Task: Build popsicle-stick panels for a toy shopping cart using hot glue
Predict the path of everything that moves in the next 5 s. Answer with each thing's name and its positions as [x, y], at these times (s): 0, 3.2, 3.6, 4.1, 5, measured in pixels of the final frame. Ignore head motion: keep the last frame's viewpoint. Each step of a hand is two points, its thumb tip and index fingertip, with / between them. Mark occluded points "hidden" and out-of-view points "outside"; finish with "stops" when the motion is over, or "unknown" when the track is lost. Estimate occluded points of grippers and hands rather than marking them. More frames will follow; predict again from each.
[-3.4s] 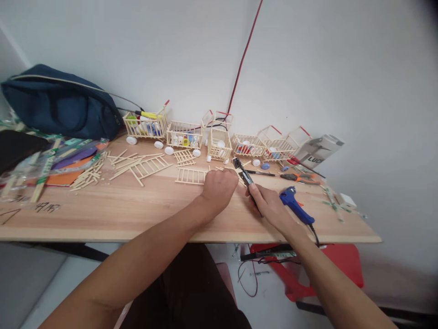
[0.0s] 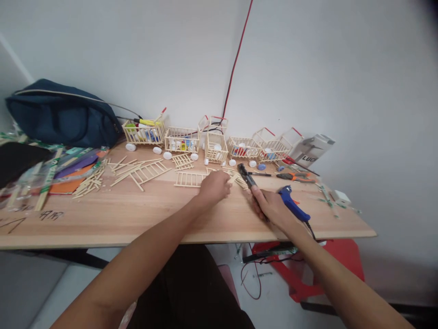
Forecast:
black cutting pliers: [251, 185] [311, 206] stops
bunch of wooden sticks: hidden [184, 154] [184, 155] [138, 127] [71, 106]
left hand: [230, 186]/[230, 191] [188, 156]/[190, 153] [188, 156]/[190, 153] [143, 124]/[141, 120] [82, 110]/[77, 104]
right hand: [253, 186]/[255, 206] [215, 171]/[214, 172] [213, 167]/[214, 168] [208, 166]/[208, 168] [130, 155]/[133, 163]

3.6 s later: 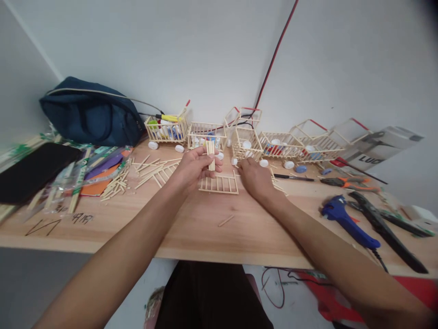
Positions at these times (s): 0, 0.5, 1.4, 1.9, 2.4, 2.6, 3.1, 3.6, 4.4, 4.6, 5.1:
bunch of wooden sticks: [211, 155] [160, 124] [88, 102] [130, 108] [153, 117] [161, 121] [174, 125] [208, 158] [221, 168] [223, 169] [228, 174]
left hand: [216, 157]/[218, 154] [166, 120]/[164, 115] [100, 107]/[93, 99] [138, 112]/[136, 106] [160, 119]/[159, 114] [169, 120]/[168, 117] [182, 127]/[183, 124] [205, 165]/[208, 169] [231, 173]/[226, 173] [230, 173]/[227, 174] [235, 179]/[232, 180]
right hand: [241, 167]/[241, 168] [237, 168]/[236, 170] [152, 155]/[155, 164] [256, 181]/[255, 182] [236, 185]/[244, 191] [231, 184]/[236, 190] [229, 184]/[231, 192] [229, 185]/[231, 192] [235, 177]/[234, 173] [237, 178]/[232, 175] [238, 175]/[236, 175]

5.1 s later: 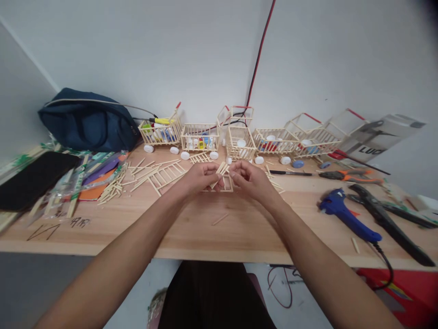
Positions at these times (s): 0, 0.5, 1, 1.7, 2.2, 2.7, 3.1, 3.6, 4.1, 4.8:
bunch of wooden sticks: [220, 173] [223, 172] [228, 172] [240, 166] [241, 166] [270, 149] [272, 149] [264, 152] [261, 153] [226, 176]
short thin wooden stick: [220, 219] [220, 219] [220, 219] [224, 217] [126, 160] hidden hidden hidden hidden hidden
left hand: [227, 178]/[225, 179] [231, 178]/[228, 178] [233, 183]/[228, 184] [219, 223]/[215, 220] [128, 167]/[127, 168] [244, 182]/[244, 182] [246, 185]/[247, 183] [242, 186]/[244, 188] [211, 168]/[213, 168] [234, 179]/[228, 183]
right hand: [230, 174]/[230, 174] [231, 172]/[231, 171] [231, 173]/[232, 174] [249, 157]/[248, 164] [251, 157]/[250, 162] [285, 144]/[280, 150] [285, 143]/[280, 151] [276, 147]/[274, 152] [272, 149]/[269, 153] [230, 168]/[231, 171]

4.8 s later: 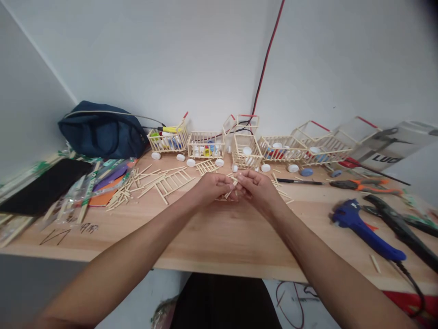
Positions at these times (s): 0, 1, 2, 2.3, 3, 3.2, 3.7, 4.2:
bunch of wooden sticks: [233, 184] [223, 176] [232, 182] [233, 183] [233, 182] [233, 180] [224, 179] [224, 179]
left hand: [241, 187]/[234, 191] [228, 181]/[224, 179] [236, 185]/[234, 188] [235, 185]/[236, 190] [238, 181]/[235, 187] stops
right hand: [237, 176]/[238, 179] [243, 182]/[246, 185] [238, 186]/[241, 193] [238, 185]/[241, 194] [237, 182]/[237, 192] [237, 184]/[238, 191] [235, 188]/[235, 192] [235, 188]/[234, 191]

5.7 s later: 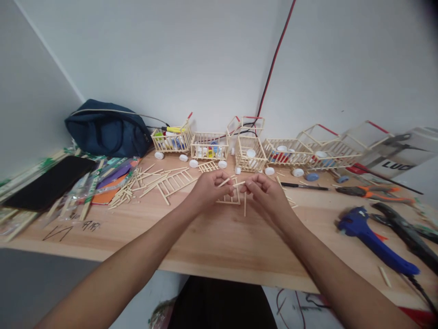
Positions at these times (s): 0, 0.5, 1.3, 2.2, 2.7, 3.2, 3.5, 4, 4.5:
black cutting pliers: [413, 241] [413, 241] [413, 241] [418, 233] [424, 242] stops
blue hot glue gun: [368, 235] [368, 235] [368, 235] [368, 235] [362, 229] [437, 227] [360, 195] [277, 181] [276, 185]
bunch of wooden sticks: [225, 183] [229, 185] [219, 172] stops
left hand: [237, 190]/[232, 187] [245, 193]/[241, 197] [237, 175]/[232, 175] [235, 176]/[231, 175] [235, 180]/[234, 181] [236, 182]/[237, 182] [234, 182]/[234, 181] [231, 178]/[231, 178] [233, 178]/[232, 178]
right hand: [244, 181]/[246, 188] [245, 182]/[241, 188] outside [428, 237]/[427, 241] [360, 234]/[361, 228] [402, 234]/[391, 232] [354, 193]/[330, 201] [284, 180]/[267, 193] [281, 187]/[268, 202]

